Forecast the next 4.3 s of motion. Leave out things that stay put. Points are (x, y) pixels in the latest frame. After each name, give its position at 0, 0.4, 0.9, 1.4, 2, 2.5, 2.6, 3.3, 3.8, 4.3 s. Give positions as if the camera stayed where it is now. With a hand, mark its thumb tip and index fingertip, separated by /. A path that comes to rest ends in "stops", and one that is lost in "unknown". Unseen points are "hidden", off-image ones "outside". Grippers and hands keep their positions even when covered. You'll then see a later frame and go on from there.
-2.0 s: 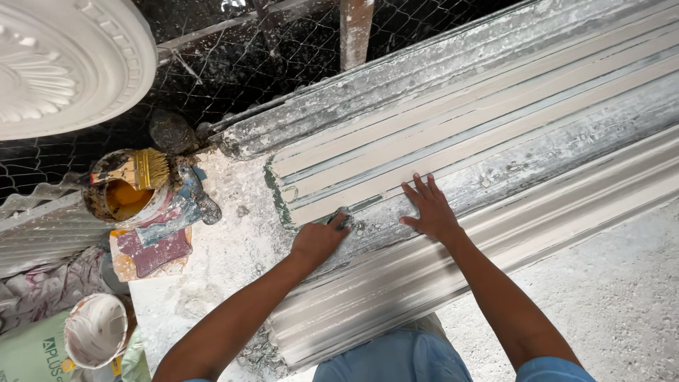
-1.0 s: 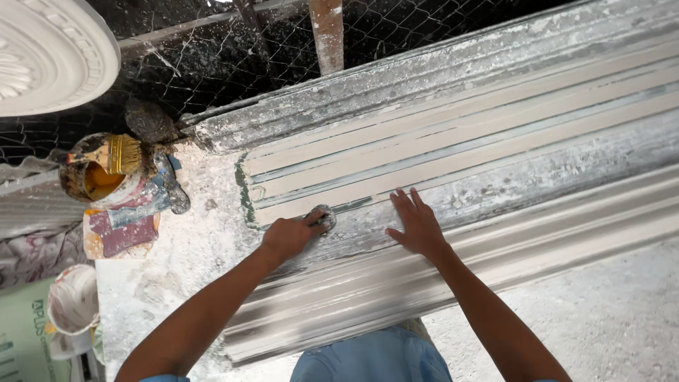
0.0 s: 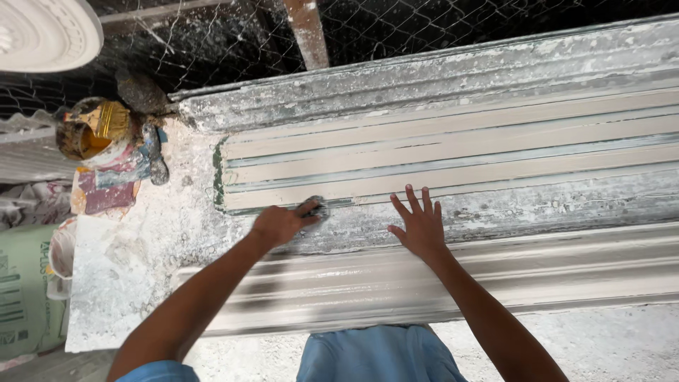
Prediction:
small metal scraper with dark handle: (314, 209) (329, 209) (331, 209) (342, 204) (367, 205) (393, 199) (393, 199) (375, 201) (384, 200) (389, 201)
left hand: (293, 220)/(322, 219) (308, 221)/(336, 218) (310, 222)/(338, 219) (322, 218)/(351, 215) (346, 219)/(371, 216) (375, 216)/(396, 212) (375, 215)/(397, 211) (358, 214)/(382, 212) (367, 214)/(389, 211) (370, 213)/(393, 212)
right hand: (387, 227)/(392, 195) (386, 227)/(392, 193) (386, 227)/(394, 193) (418, 222)/(439, 184) (419, 226)/(439, 188) (418, 226)/(437, 188) (419, 225)/(439, 188) (417, 225)/(439, 187) (426, 226)/(467, 184) (452, 220)/(482, 184)

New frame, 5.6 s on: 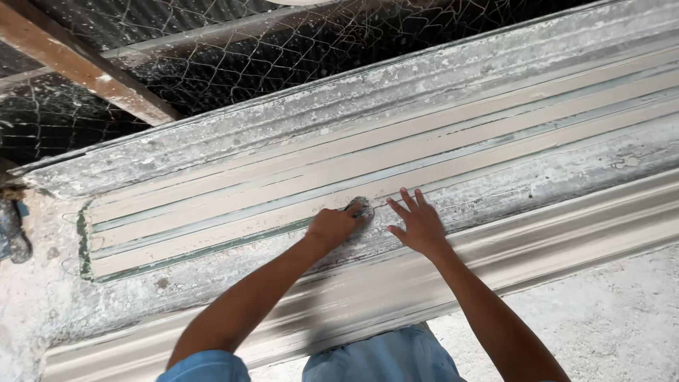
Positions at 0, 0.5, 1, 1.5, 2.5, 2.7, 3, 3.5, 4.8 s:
small metal scraper with dark handle: (358, 210) (357, 208) (362, 207) (373, 207) (406, 195) (349, 215) (393, 206) (289, 249) (420, 198)
left hand: (336, 227)/(363, 220) (339, 224)/(363, 219) (350, 224)/(368, 219) (363, 225)/(380, 221) (385, 214)/(408, 206) (333, 226)/(359, 222) (370, 216)/(403, 211) (301, 246)/(298, 238) (411, 212)/(408, 206)
right hand: (388, 228)/(389, 199) (389, 227)/(389, 198) (406, 220)/(410, 191) (422, 217)/(427, 186) (422, 212)/(424, 185) (446, 205)/(448, 177) (453, 208)/(448, 184) (460, 206)/(452, 183) (474, 198)/(464, 169)

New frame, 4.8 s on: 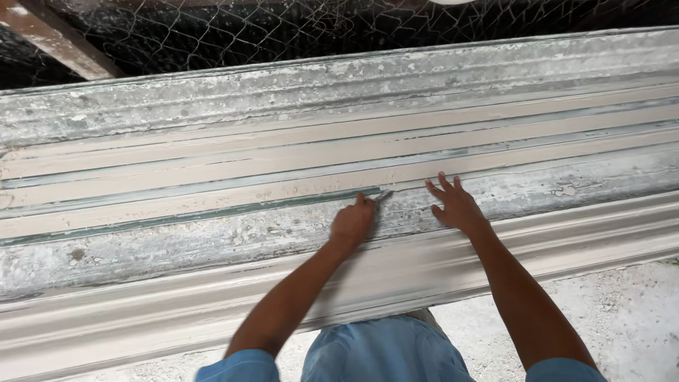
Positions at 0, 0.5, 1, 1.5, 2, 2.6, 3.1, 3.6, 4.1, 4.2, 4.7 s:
small metal scraper with dark handle: (377, 199) (356, 193) (340, 200) (332, 203) (377, 192) (352, 198) (392, 191) (333, 217) (384, 205) (410, 203) (396, 194)
left hand: (366, 212)/(364, 206) (333, 210)/(359, 195) (321, 209)/(348, 204) (317, 216)/(345, 210) (349, 207)/(371, 201) (341, 210)/(362, 203) (367, 204)/(393, 199) (336, 226)/(334, 223) (388, 213)/(390, 209) (410, 209)/(410, 207) (374, 210)/(394, 206)
right hand: (428, 207)/(423, 177) (422, 206)/(417, 179) (417, 213)/(410, 189) (433, 206)/(431, 183) (438, 207)/(438, 181) (439, 207)/(439, 180) (439, 208)/(438, 181) (440, 210)/(439, 183) (463, 199)/(475, 168) (473, 199)/(488, 167) (473, 200)/(491, 169)

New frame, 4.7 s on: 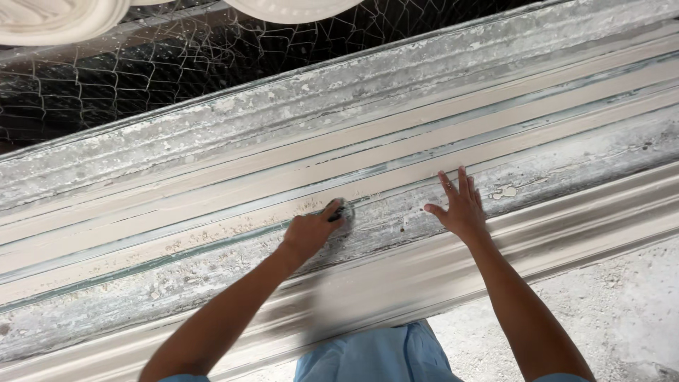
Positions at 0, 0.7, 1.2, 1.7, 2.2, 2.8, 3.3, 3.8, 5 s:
small metal scraper with dark handle: (338, 211) (335, 205) (324, 228) (368, 209) (382, 206) (389, 200) (387, 191) (405, 189) (388, 211)
left hand: (316, 231)/(339, 224) (326, 222)/(345, 218) (318, 245)/(325, 232) (373, 215)/(374, 209) (382, 209)/(382, 204) (398, 203)/(401, 196) (371, 215)/(393, 199) (391, 210)/(408, 202) (395, 220)/(395, 210)
right hand: (423, 205)/(440, 169) (415, 207)/(432, 170) (413, 208)/(430, 172) (428, 209)/(433, 177) (480, 184)/(495, 151) (482, 183)/(497, 146) (483, 187)/(498, 148) (481, 189)/(497, 154) (477, 191)/(492, 156)

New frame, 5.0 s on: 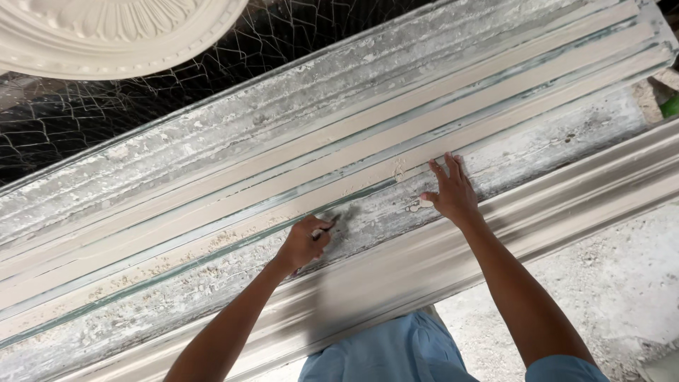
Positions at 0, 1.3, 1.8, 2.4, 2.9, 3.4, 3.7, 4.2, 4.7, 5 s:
small metal scraper with dark handle: (325, 227) (408, 187) (363, 196) (392, 180) (391, 185) (388, 185) (447, 161) (361, 207) (433, 174) (457, 166)
left hand: (331, 235)/(333, 225) (406, 203)/(407, 189) (347, 213)/(375, 200) (381, 198)/(403, 188) (381, 201)/(408, 190) (385, 200)/(406, 192) (444, 176)/(462, 170) (371, 213)/(370, 202) (434, 183)/(436, 167) (455, 180)/(458, 162)
right hand: (418, 194)/(429, 157) (452, 184)/(470, 144) (482, 167)/(490, 129) (477, 170)/(485, 133) (477, 170)/(484, 136) (476, 173)/(483, 137) (476, 173)/(484, 136) (475, 173)/(483, 138) (476, 169)/(486, 130) (496, 162)/(499, 127)

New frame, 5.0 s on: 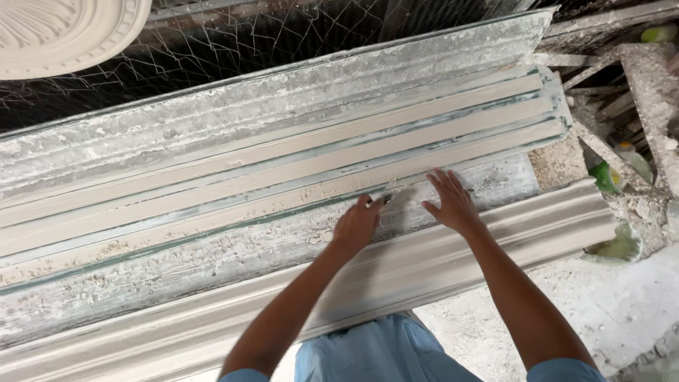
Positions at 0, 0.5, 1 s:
small metal scraper with dark handle: (379, 202) (316, 211) (346, 204)
left hand: (376, 215)/(381, 199) (304, 227)/(330, 215) (337, 218)/(361, 210)
right hand: (419, 202)/(426, 170) (427, 202)/(428, 175) (465, 189)/(468, 161)

